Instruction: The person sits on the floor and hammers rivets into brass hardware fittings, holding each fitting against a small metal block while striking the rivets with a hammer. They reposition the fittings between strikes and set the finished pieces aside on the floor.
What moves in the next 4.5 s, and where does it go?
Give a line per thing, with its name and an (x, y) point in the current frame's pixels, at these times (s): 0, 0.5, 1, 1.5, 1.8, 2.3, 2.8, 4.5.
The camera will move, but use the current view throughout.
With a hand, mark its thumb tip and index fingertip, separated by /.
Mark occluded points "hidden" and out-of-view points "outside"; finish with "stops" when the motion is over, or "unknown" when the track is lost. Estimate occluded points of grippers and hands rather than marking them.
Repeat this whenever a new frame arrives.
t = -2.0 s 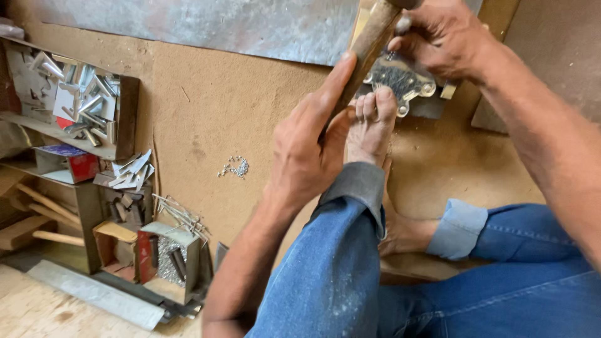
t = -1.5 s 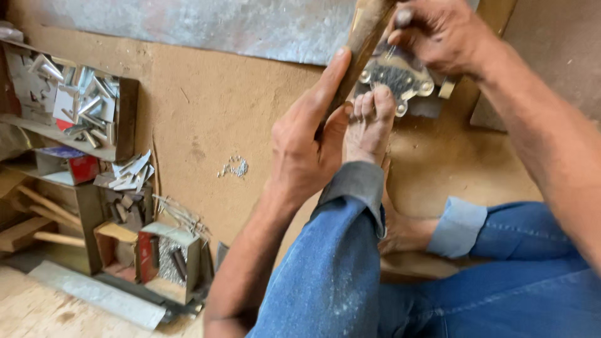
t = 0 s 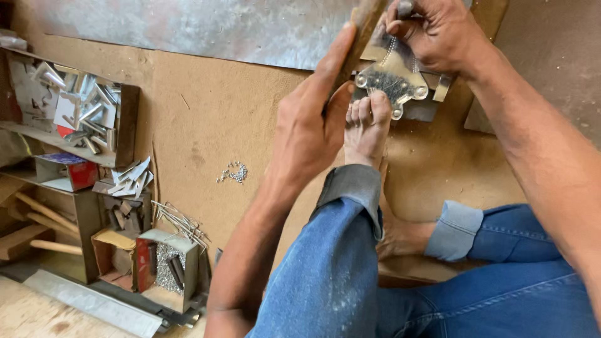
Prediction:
wooden-handled hammer: (362, 33) (299, 131) (297, 153) (296, 147) stops
small steel punch: (402, 17) (442, 1) (479, 62) (486, 57) (462, 87) (467, 57) (484, 63) hidden
brass fitting with star-shaped lobe: (396, 64) (396, 64) (402, 60) (396, 55) (436, 34) (418, 44) (440, 47) hidden
brass fitting with star-shaped lobe: hidden hidden hidden hidden hidden (411, 41) (427, 34) (282, 37)
left hand: (352, 81)/(346, 28) (309, 158)/(293, 132) (300, 162)/(286, 140) (322, 133)/(310, 103) (381, 84)/(400, 29) (402, 94)/(404, 44) (419, 96)/(413, 47) (259, 45)/(252, 38)
right hand: (392, 28)/(396, 33) outside (450, 67)/(470, 57) (444, 43)/(459, 37) (462, 55)/(451, 40) (418, 51)/(441, 10) (440, 58)/(446, 23) unknown

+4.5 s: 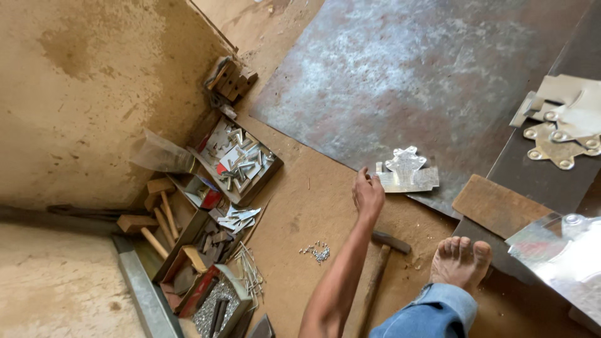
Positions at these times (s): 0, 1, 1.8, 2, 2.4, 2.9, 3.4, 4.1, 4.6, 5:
wooden-handled hammer: (380, 263) (380, 263) (380, 263) (374, 269) (395, 249) (395, 255) (382, 259) stops
small steel punch: hidden (582, 262) outside (598, 257) (542, 239) outside (562, 237) (581, 290) (587, 283) (568, 280)
brass fitting with star-shaped lobe: hidden (518, 210) (497, 224) (497, 224) (497, 224) (497, 224) (474, 202) (411, 173) (399, 171) (512, 230)
brass fitting with star-shaped lobe: (407, 173) (407, 173) (407, 173) (407, 173) (407, 173) (407, 173) (407, 173) (404, 167) (396, 165) (512, 228)
left hand: (381, 173)/(377, 166) (462, 211)/(460, 202) (396, 256)/(388, 234) (369, 294)/(361, 276) (385, 281)/(379, 261) (397, 276)/(394, 257) (399, 234)/(384, 205) (389, 186)/(370, 182) (374, 196)/(376, 197) (451, 220)/(457, 212)

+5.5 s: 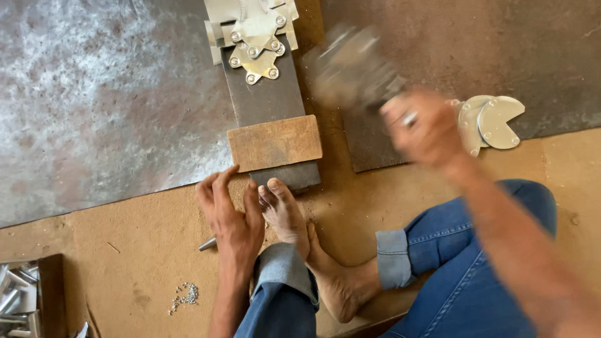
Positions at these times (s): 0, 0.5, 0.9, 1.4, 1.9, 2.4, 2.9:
small steel punch: (409, 119) (383, 61) (366, 22) (354, 53) (344, 80) (334, 105) (345, 148)
brass fitting with star-shaped lobe: (352, 70) (463, 43) (459, 47) hidden hidden hidden hidden
brass fitting with star-shaped lobe: (352, 70) (463, 43) (459, 47) hidden hidden hidden hidden
brass fitting with star-shaped lobe: (254, 21) (254, 21) (254, 21) (252, 11) (296, 106) (273, 129) (270, 138)
left hand: (251, 186)/(235, 170) (251, 219)/(239, 203) (255, 227)/(244, 214) (260, 227)/(248, 213) (262, 208)/(252, 197) (262, 206)/(248, 194) (250, 132)/(224, 114)
right hand: (390, 112)/(397, 114) (435, 77)/(443, 72) (352, 23)/(351, 22) outside (316, 115)/(319, 119) (322, 107)/(329, 101) (319, 151)/(331, 126)

